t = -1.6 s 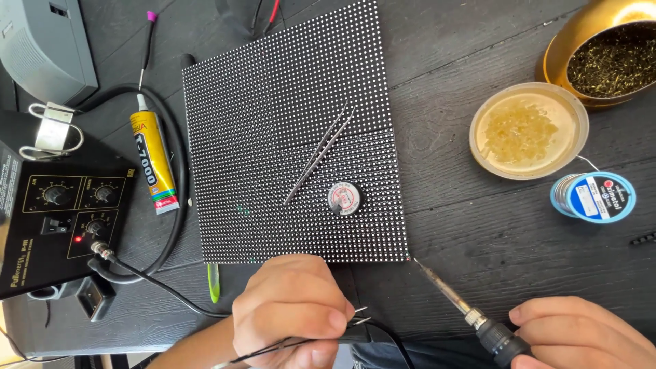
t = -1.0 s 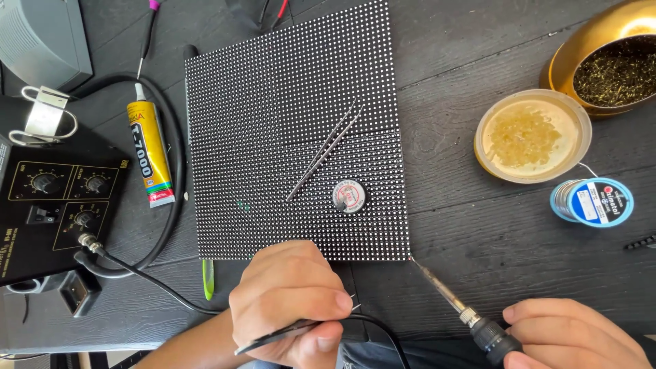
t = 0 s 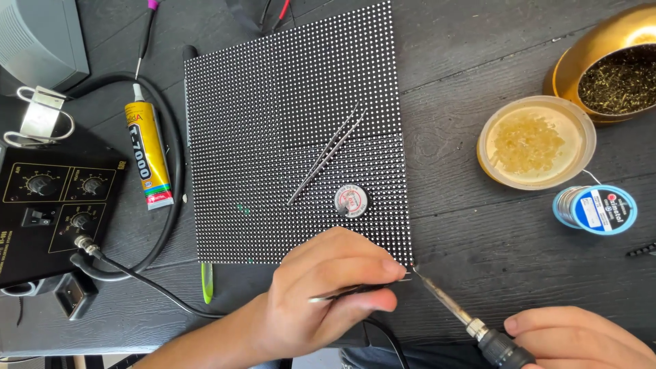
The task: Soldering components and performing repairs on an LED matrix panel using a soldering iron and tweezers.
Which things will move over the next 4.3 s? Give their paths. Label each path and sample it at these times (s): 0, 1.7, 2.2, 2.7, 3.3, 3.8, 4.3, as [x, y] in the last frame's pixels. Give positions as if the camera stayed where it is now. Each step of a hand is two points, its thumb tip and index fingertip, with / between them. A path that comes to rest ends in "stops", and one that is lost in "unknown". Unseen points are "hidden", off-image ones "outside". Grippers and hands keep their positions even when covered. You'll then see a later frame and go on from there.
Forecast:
black curved-tip tweezers: [359, 290] [380, 293] stops
left hand: [388, 302]/[389, 274] [409, 286]/[404, 274] stops
right hand: outside outside outside outside/[516, 362] outside/[515, 366] outside/[509, 361] outside/[502, 357]

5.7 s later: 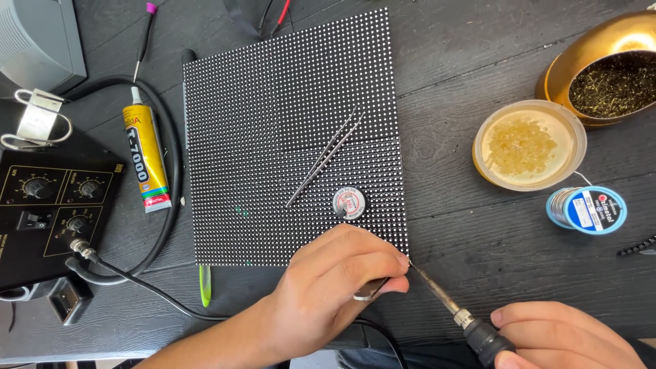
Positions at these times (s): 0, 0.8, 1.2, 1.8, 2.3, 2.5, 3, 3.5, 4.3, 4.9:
black-handled soldering iron: [482, 337] [483, 337] [540, 365] hidden hidden hidden hidden hidden [549, 350] [530, 286]
black curved-tip tweezers: [377, 284] [377, 284] [353, 280] [599, 158] outside outside outside outside [173, 273] [269, 275]
gold tip cleaner with brass wool: [605, 71] [605, 71] [605, 71] [605, 71] outside outside outside outside [619, 88] [619, 88]
round plastic tub of amber flux: [529, 146] [529, 146] [529, 146] [543, 140] [487, 118] stops
left hand: [406, 286]/[402, 270] [406, 287]/[401, 272] [391, 292]/[389, 274] [638, 274]/[630, 136] outside outside outside outside [210, 290]/[202, 255] [277, 286]/[308, 261]
right hand: outside/[501, 353] outside/[498, 351] outside unknown

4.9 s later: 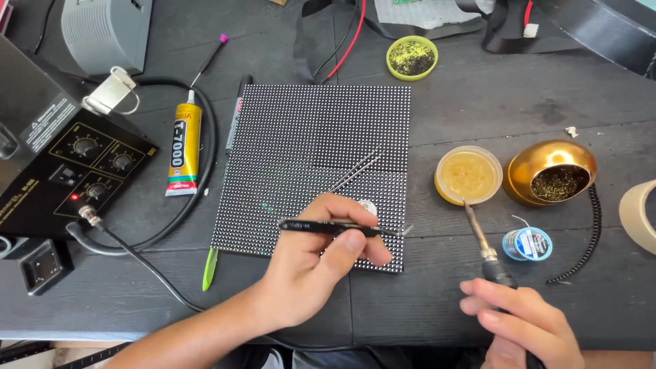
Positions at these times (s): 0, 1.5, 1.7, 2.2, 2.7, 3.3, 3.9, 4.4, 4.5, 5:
black-handled soldering iron: [496, 275] [495, 245] [484, 241] [479, 241] [492, 241] [491, 239] [487, 239] stops
black curved-tip tweezers: [343, 228] [353, 269] [355, 276] [356, 277] [364, 253] stops
left hand: [354, 232]/[368, 225] [384, 269]/[372, 268] [384, 279]/[372, 277] [384, 282]/[372, 274] [381, 268]/[387, 253] [384, 267]/[375, 251] stops
right hand: [509, 330]/[488, 316] [422, 279]/[435, 266] [407, 277]/[421, 262] [416, 275]/[416, 273] [427, 273]/[427, 270] [426, 273]/[426, 270] [424, 273]/[424, 271] [419, 273]/[425, 267] [417, 273]/[425, 268] [422, 274]/[425, 271]

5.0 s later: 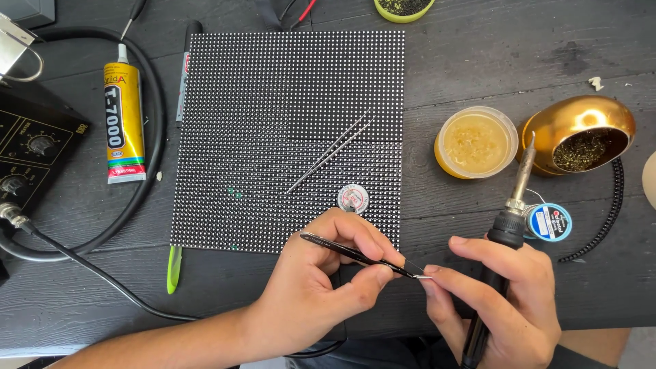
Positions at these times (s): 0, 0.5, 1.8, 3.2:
black-handled soldering iron: [508, 230] [508, 230] [537, 264] [520, 305]
black curved-tip tweezers: [362, 257] [363, 258] [366, 254] [375, 249]
left hand: [388, 271]/[372, 257] [386, 271]/[374, 257] [389, 263]/[373, 253] [395, 258]/[392, 249]
right hand: [431, 275]/[434, 272] [431, 274]/[434, 271] [488, 307]/[493, 301] [504, 361]/[487, 313]

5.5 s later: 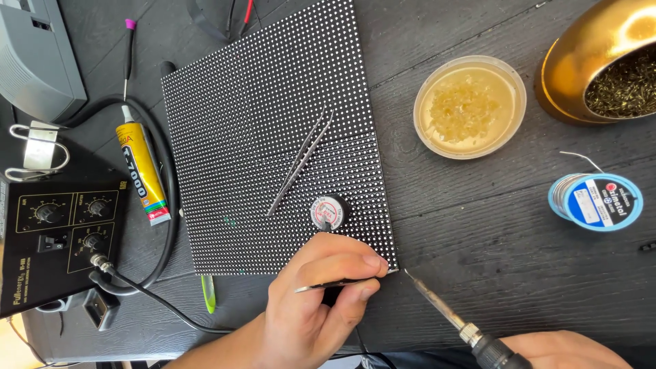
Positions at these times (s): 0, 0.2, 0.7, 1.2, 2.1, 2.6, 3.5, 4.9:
left hand: [365, 279]/[343, 279] [364, 280]/[332, 277] [363, 280]/[327, 280] [363, 281]/[324, 279] [363, 282]/[330, 280] [362, 282]/[320, 285] [365, 283]/[340, 270] [365, 278]/[345, 272]

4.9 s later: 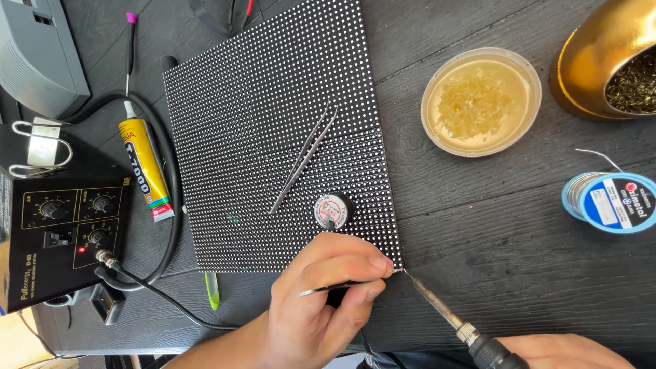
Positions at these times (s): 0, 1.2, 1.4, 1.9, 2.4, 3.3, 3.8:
left hand: [369, 282]/[348, 277] [367, 282]/[354, 272] [367, 283]/[355, 271] [367, 282]/[368, 268] [369, 284]/[363, 272] [369, 283]/[371, 268] [368, 282]/[357, 269]

